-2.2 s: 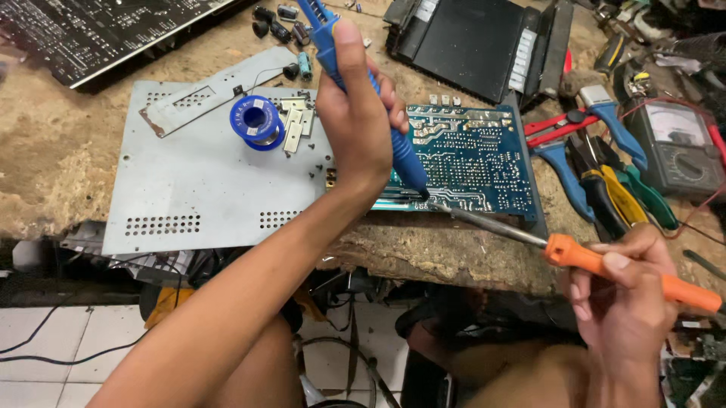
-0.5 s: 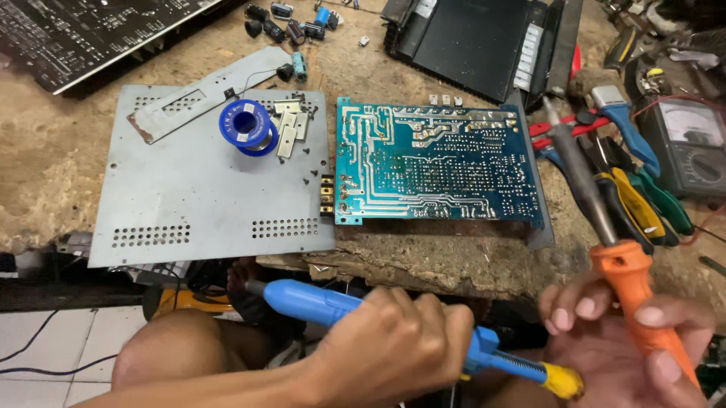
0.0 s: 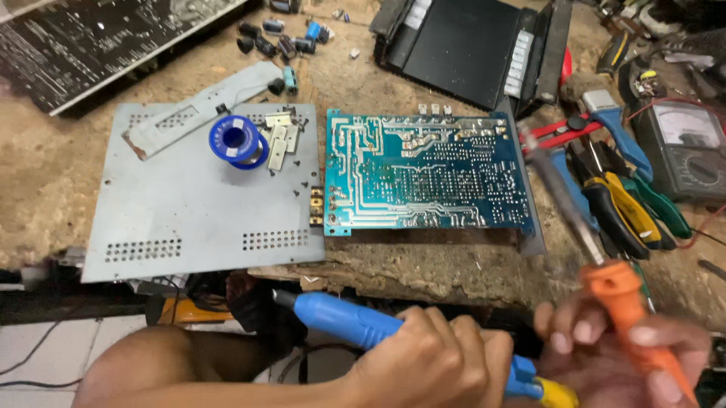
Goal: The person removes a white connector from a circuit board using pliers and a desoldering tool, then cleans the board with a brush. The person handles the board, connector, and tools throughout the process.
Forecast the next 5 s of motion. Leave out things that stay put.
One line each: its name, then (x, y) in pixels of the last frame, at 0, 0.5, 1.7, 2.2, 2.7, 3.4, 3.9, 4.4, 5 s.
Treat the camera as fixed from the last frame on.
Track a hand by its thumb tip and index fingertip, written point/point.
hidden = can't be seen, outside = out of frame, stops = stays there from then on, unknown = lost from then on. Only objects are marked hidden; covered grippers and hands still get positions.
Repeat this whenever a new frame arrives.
blue desoldering pump: (420, 346) (348, 49) (316, 96) (322, 102) (336, 111) (370, 115) (356, 114) (267, 63) (354, 28)
orange-handled soldering iron: (613, 289) (723, 217) (570, 231) (574, 240) (573, 249) (570, 247) (578, 249) (695, 196) outside
left hand: (479, 330)/(463, 356) (432, 66)/(392, 74) (329, 47)/(354, 82) (337, 53)/(361, 76) (338, 58)/(368, 95) (374, 65)/(391, 101) (336, 63)/(365, 90) (287, 22)/(266, 10) (386, 45)/(339, 34)
right hand: (665, 392)/(643, 349) outside (625, 230)/(609, 235) (626, 248)/(625, 246) (627, 264)/(620, 256) (626, 258)/(612, 253) (639, 266)/(625, 256) (719, 226)/(693, 229) outside

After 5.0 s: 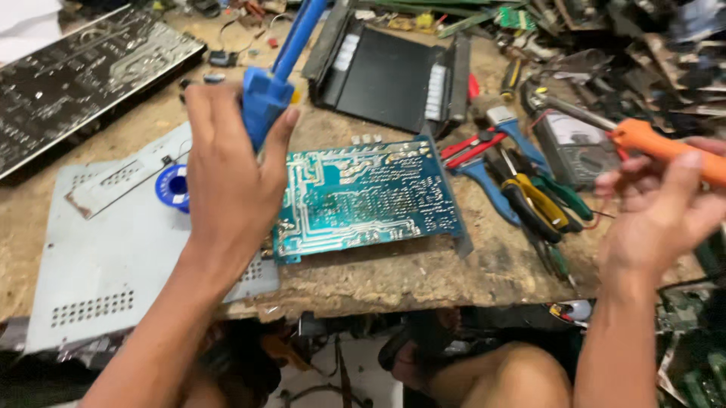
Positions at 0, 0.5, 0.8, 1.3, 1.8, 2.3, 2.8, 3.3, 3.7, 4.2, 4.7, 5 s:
blue desoldering pump: (264, 100) (319, 127) (310, 127) (283, 145) (308, 132) stops
orange-handled soldering iron: (638, 136) (701, 76) (686, 62) (602, 63) (599, 68) stops
blue-green circuit board: (363, 198) (363, 198) (363, 198) (363, 198) (363, 198) (360, 195) (390, 141) (372, 119) (384, 119) (379, 122) (371, 128) (370, 128)
yellow and black pliers: (525, 195) (525, 195) (525, 195) (525, 195) (525, 195) (525, 195) (524, 192) (522, 190) (551, 178) (423, 195) (417, 186) (414, 186)
white connector: hidden hidden hidden hidden hidden hidden (374, 157) (363, 122) (378, 119) (372, 123) (389, 128) (389, 129)
left hand: (291, 110)/(255, 104) (326, 146)/(294, 121) (314, 147)/(280, 120) (306, 146)/(270, 124) (329, 237)/(307, 171) (289, 269)/(301, 187) (290, 175)/(272, 134) (278, 120)/(266, 125) (291, 130)/(278, 144) (289, 134)/(276, 145) (285, 136)/(272, 146) (287, 138)/(270, 151)
right hand: (690, 154)/(687, 144) outside (722, 55)/(717, 59) (614, 68)/(624, 70) (420, 249)/(414, 199) (448, 227)/(433, 207) (475, 116)/(502, 81) (521, 214)/(534, 201) (565, 185)/(555, 191) (458, 211)/(424, 211) (448, 205)/(421, 205) (447, 209)/(426, 213)

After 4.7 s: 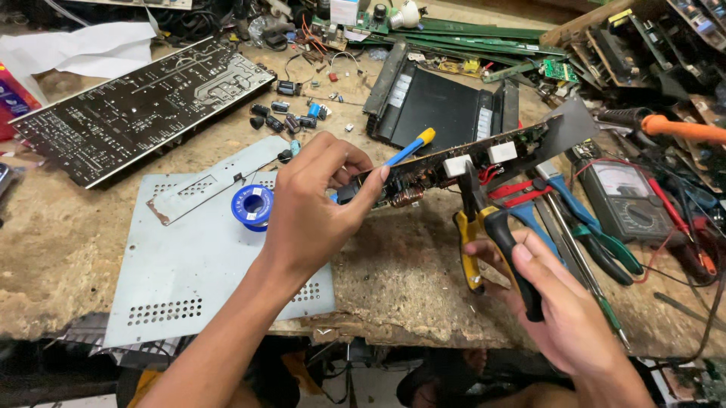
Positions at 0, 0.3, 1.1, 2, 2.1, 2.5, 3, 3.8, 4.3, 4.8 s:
yellow and black pliers: (482, 224) (482, 225) (488, 229) (483, 236) (484, 237) (483, 235) (598, 240) (604, 235) stops
white connector: (457, 165) (458, 166) (461, 174) (463, 178) (463, 178) (462, 178) (464, 171) (472, 170) (457, 175) (460, 178)
left hand: (381, 169)/(368, 177) (383, 171)/(366, 182) (388, 179)/(372, 184) (387, 181)/(374, 185) (387, 182)/(375, 187) (386, 183)/(373, 189) (388, 171)/(372, 180) (390, 168)/(373, 180) (382, 183)/(367, 191) (382, 182)/(366, 190)
right hand: (519, 248)/(486, 243) (519, 251)/(494, 253) (530, 255)/(509, 251) (508, 268)/(507, 284) (502, 270)/(505, 285) (518, 267)/(491, 259) (603, 255)/(618, 260) (496, 265)/(501, 255) (456, 179)/(440, 199) (464, 182)/(447, 204)

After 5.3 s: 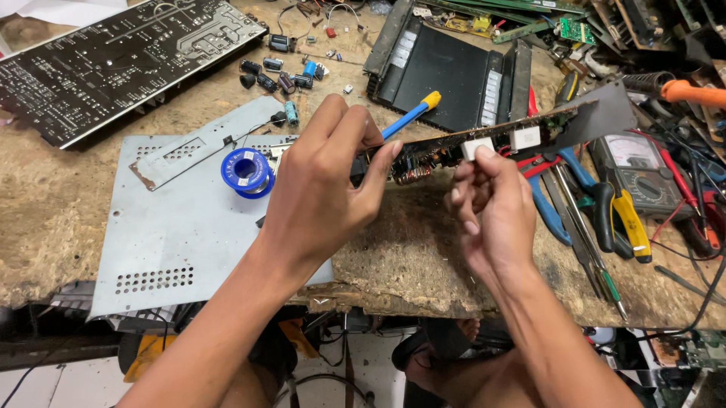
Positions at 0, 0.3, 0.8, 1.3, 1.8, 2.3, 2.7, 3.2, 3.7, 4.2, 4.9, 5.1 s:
blue-green circuit board: (474, 144) (474, 143) (478, 147) (479, 147) (476, 141) (486, 137) (491, 141) (491, 142) (487, 142) stops
left hand: (393, 145)/(374, 149) (394, 146)/(373, 151) (394, 147)/(371, 151) (396, 148)/(373, 153) (392, 144)/(370, 151) (402, 150)/(385, 160) (409, 159)/(388, 165) (408, 158)/(387, 166) (407, 157)/(386, 165) (404, 153)/(381, 163) stops
right hand: (482, 151)/(468, 172) (476, 149)/(460, 177) (477, 154)/(459, 180) (477, 156)/(459, 183) (478, 161)/(467, 179) (464, 151)/(495, 167) (472, 152)/(494, 160) (479, 154)/(492, 162) (479, 153)/(488, 166) (479, 152)/(483, 163) (464, 148)/(496, 153) (467, 148)/(500, 165)

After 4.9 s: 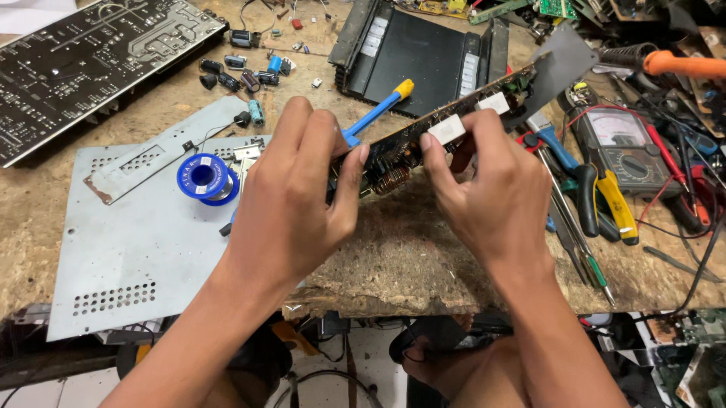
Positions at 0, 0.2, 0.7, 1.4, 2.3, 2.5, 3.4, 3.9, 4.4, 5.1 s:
blue-green circuit board: (442, 127) (442, 124) (443, 132) (441, 131) (441, 131) (443, 135) (459, 128) (457, 127) (466, 135) (469, 138)
white connector: (446, 129) (443, 127) (447, 136) (445, 135) (444, 134) (446, 141) (464, 130) (460, 131) (469, 140) (470, 141)
left hand: (360, 147)/(335, 158) (359, 144)/(334, 156) (360, 152)/(336, 161) (358, 151)/(338, 162) (359, 149)/(337, 160) (358, 155)/(335, 167) (379, 154)/(357, 166) (380, 151)/(362, 163) (378, 156)/(356, 166) (392, 159)/(373, 174)
right hand: (427, 138)/(463, 140) (430, 138)/(469, 153) (432, 144)/(465, 160) (430, 144)/(460, 165) (428, 138)/(453, 166) (431, 147)/(458, 175) (457, 139)/(474, 148) (445, 138)/(464, 162) (459, 153)/(473, 161) (456, 146)/(473, 153)

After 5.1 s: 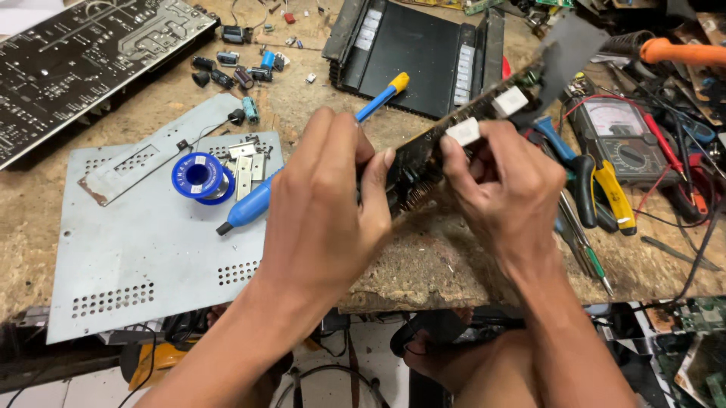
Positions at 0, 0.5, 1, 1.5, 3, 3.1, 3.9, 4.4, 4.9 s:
blue-green circuit board: (461, 129) (479, 132) (488, 135) (478, 133) (477, 136) (477, 136) (472, 133) stops
white connector: (463, 133) (478, 139) (485, 148) (479, 143) (476, 148) (475, 148) (467, 145) stops
left hand: (383, 153)/(363, 169) (400, 164)/(380, 172) (415, 171)/(442, 159) (411, 170)/(435, 143) (404, 196)/(433, 172) (405, 198)/(434, 173) (401, 190)/(430, 161) stops
right hand: (449, 138)/(467, 145) (471, 148)/(484, 160) (468, 155)/(489, 163) (470, 153)/(486, 153) (459, 157)/(475, 160) (458, 159)/(475, 160) (454, 158)/(486, 159) (456, 154)/(468, 165) (458, 156)/(487, 159)

